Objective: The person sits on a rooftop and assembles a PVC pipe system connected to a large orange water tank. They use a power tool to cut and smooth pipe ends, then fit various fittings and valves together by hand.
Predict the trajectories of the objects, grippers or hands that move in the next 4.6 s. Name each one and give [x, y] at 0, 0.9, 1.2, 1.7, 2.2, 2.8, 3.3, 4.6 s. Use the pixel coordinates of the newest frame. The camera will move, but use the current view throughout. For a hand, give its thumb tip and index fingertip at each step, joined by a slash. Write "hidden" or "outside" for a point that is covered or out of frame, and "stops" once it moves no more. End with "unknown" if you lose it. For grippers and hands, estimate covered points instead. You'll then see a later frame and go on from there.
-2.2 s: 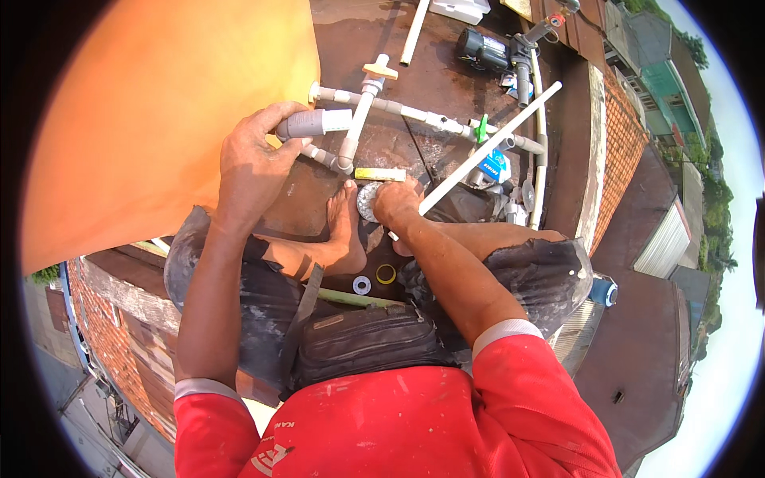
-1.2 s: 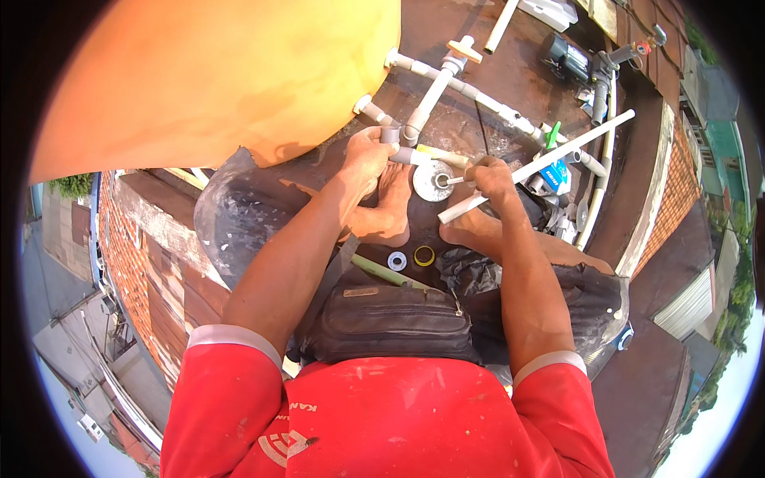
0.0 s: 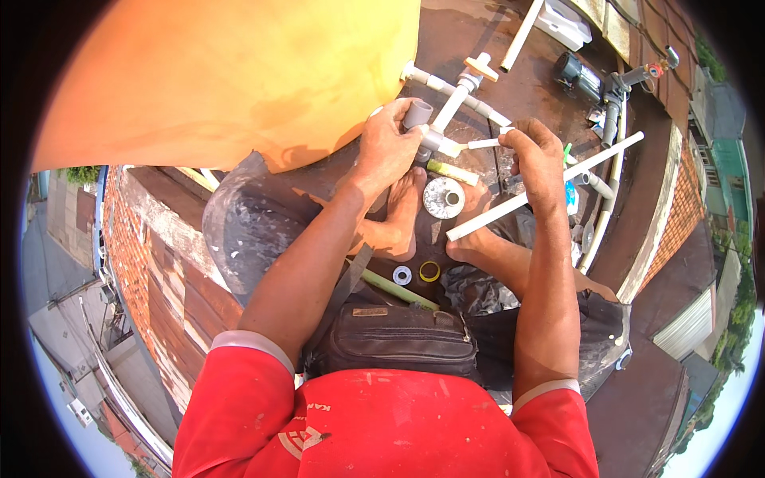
grey PVC elbow fitting with white pipe stub: [424, 130] [407, 111] [407, 111] [413, 122] [417, 138] [418, 135] [422, 120] [406, 102]
white glue can cap with applicator: [498, 140] [473, 192] [463, 199] [463, 196] [498, 141] [500, 140] [507, 134] hidden
left hand: [423, 128]/[423, 105] [408, 108]/[397, 91] [405, 107]/[397, 91] [411, 118]/[403, 103] [407, 122]/[405, 124] [406, 120]/[405, 119] [418, 121]/[415, 97] [400, 106]/[393, 82]
right hand: [507, 135]/[506, 135] [472, 195]/[484, 182] [464, 204]/[470, 189] [466, 196]/[472, 191] [507, 143]/[501, 135] [506, 136]/[501, 136] [513, 131]/[508, 132] [451, 208]/[457, 198]

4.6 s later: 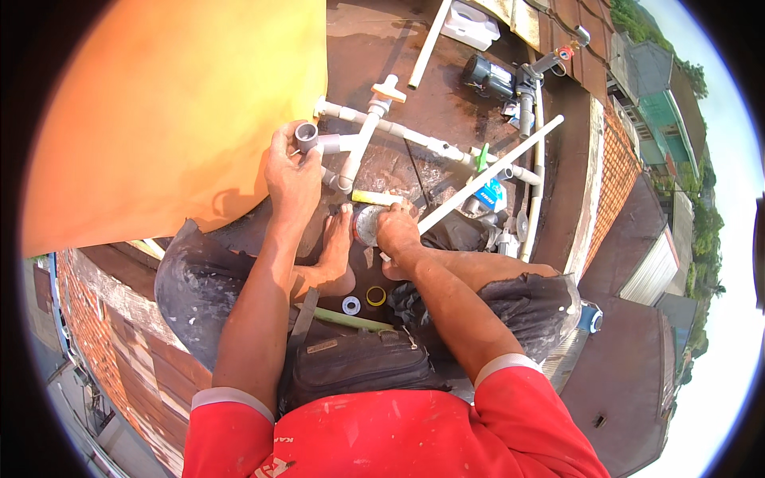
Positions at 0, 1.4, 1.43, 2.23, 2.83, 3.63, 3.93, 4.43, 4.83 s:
grey PVC elbow fitting with white pipe stub: [318, 141] [326, 144] [328, 145] [325, 148] [326, 148] [326, 151] [327, 150] [333, 150] [334, 150]
white glue can cap with applicator: hidden [527, 187] [528, 186] [531, 166] [523, 174] [514, 163] [529, 171] [528, 163] [532, 165]
left hand: [313, 146]/[303, 123] [319, 148]/[310, 125] [321, 148]/[312, 125] [320, 151]/[310, 127] [320, 151]/[308, 128] [318, 154]/[307, 129] [319, 153]/[308, 130] [326, 153]/[315, 128] [327, 153]/[316, 129]
right hand: [381, 230]/[385, 219] [525, 191]/[530, 186] [525, 189]/[530, 184] [530, 172]/[535, 162] [521, 179]/[532, 173] [517, 167]/[511, 156] [531, 170]/[534, 173] [526, 164]/[534, 159] [531, 164]/[539, 168]

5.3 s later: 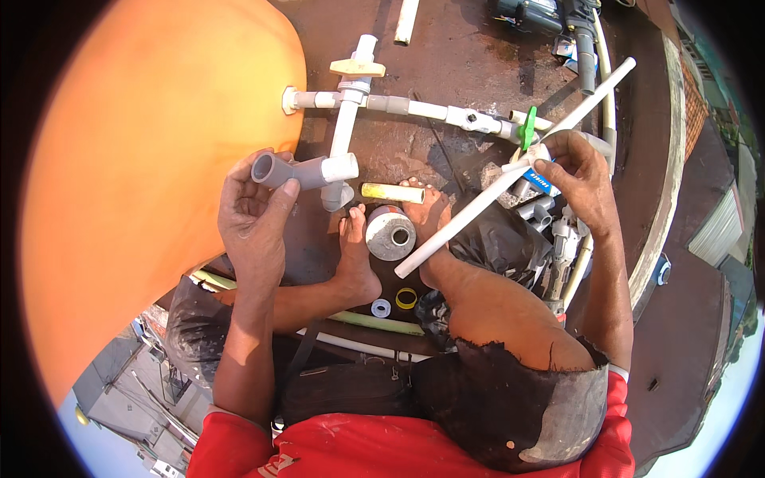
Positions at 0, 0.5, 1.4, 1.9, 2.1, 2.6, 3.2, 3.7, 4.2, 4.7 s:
grey PVC elbow fitting with white pipe stub: [299, 173] [338, 166] [609, 159] [596, 145] [590, 142] [574, 141] [569, 138] [570, 144] [581, 133] [574, 134]
white glue can cap with applicator: [537, 154] [401, 238] stops
left hand: [287, 184]/[267, 153] [329, 169]/[308, 145] [548, 149]/[545, 127] [441, 126]/[449, 108] [446, 131]/[449, 108] [517, 119]/[507, 112] [535, 96]/[522, 107] [537, 98]/[524, 116] [530, 93]/[514, 124] [527, 92]/[507, 130]
right hand: [536, 166]/[540, 152] [411, 248]/[393, 230] [598, 162]/[614, 161] [588, 146]/[604, 146] [584, 144]/[601, 142] [578, 120]/[598, 136] [573, 122]/[588, 130] [576, 122]/[593, 135] [567, 126]/[584, 140] [561, 129]/[577, 138]

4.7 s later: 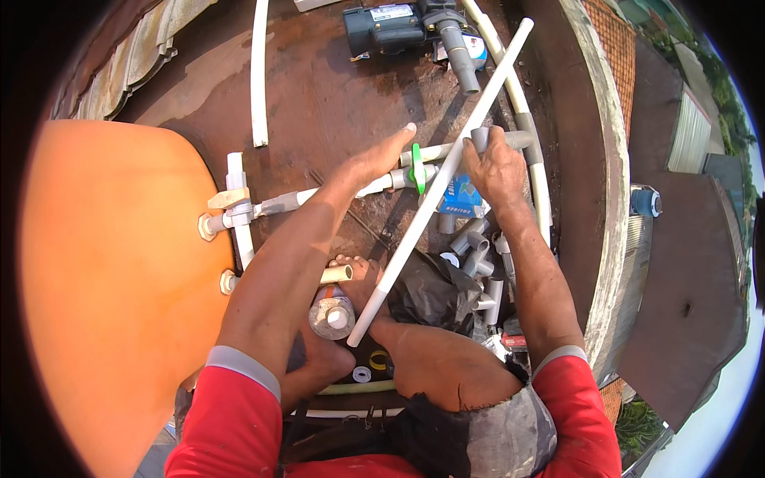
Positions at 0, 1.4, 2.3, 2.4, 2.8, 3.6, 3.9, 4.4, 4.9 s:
left hand: [411, 123]/[411, 169] [299, 160]/[318, 157] [296, 193]/[314, 175] [293, 198]/[311, 180] [264, 267]/[287, 232] [252, 385]/[234, 350] [286, 409]/[277, 361] [220, 415]/[206, 370] [231, 414]/[222, 368]
right hand: [464, 143]/[486, 143] [426, 48]/[436, 61] [425, 41]/[438, 59] [428, 33]/[436, 54] [464, 73]/[463, 85] [520, 275]/[523, 289] [457, 372]/[462, 378] [575, 343]/[600, 343] [569, 338]/[589, 337]

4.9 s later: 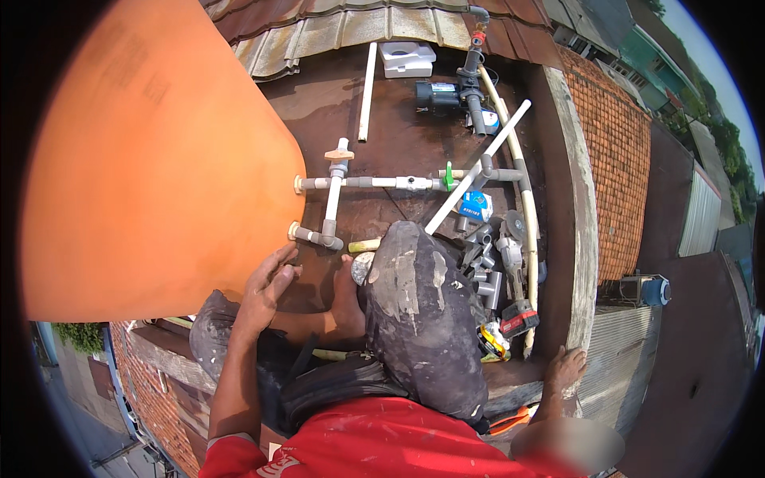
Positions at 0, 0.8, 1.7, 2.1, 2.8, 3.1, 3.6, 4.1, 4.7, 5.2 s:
left hand: [288, 267]/[292, 246] [291, 279]/[288, 254] [290, 269]/[290, 270] [293, 268]/[294, 271] [301, 275]/[298, 266] [298, 274]/[299, 271] [296, 276]/[295, 264] [301, 274]/[297, 266] [288, 269]/[289, 273] [356, 254]/[357, 251]
right hand: [563, 347]/[583, 348] [502, 328]/[506, 328] [357, 279]/[350, 261] [358, 281]/[356, 267] [361, 271]/[355, 244] [365, 277]/[360, 251] [366, 280]/[359, 253] [357, 283]/[347, 249] [528, 202]/[530, 200] [440, 227]/[439, 224]

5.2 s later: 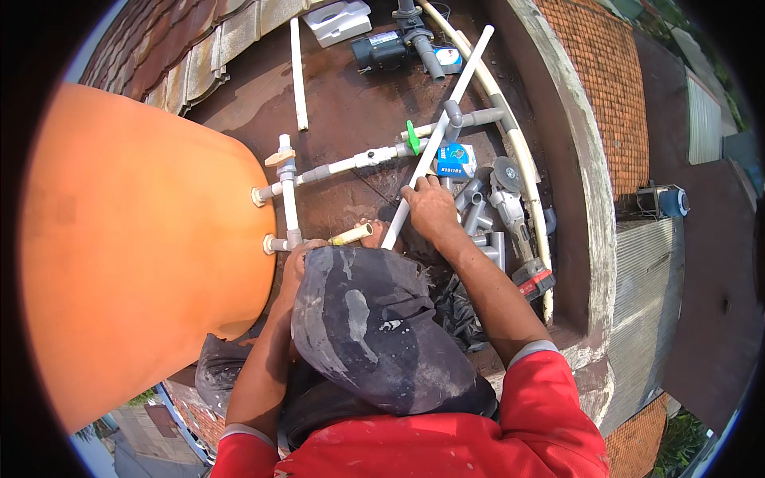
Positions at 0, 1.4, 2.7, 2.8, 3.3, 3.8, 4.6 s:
long white PVC pipe: [429, 154] [545, 235] [461, 288] [463, 295] [458, 315] [493, 291] [515, 214]
left hand: [331, 256]/[332, 251] [347, 188]/[330, 188] [402, 120]/[408, 134] [387, 133]/[391, 148] [381, 258]/[387, 273] [367, 278]/[369, 278] [407, 240]/[430, 248]
right hand: [416, 199]/[415, 196] [431, 222]/[452, 211] [461, 278]/[467, 288] [464, 288]/[472, 297] [465, 305]/[473, 316] [494, 284]/[501, 298] [505, 209]/[509, 225]

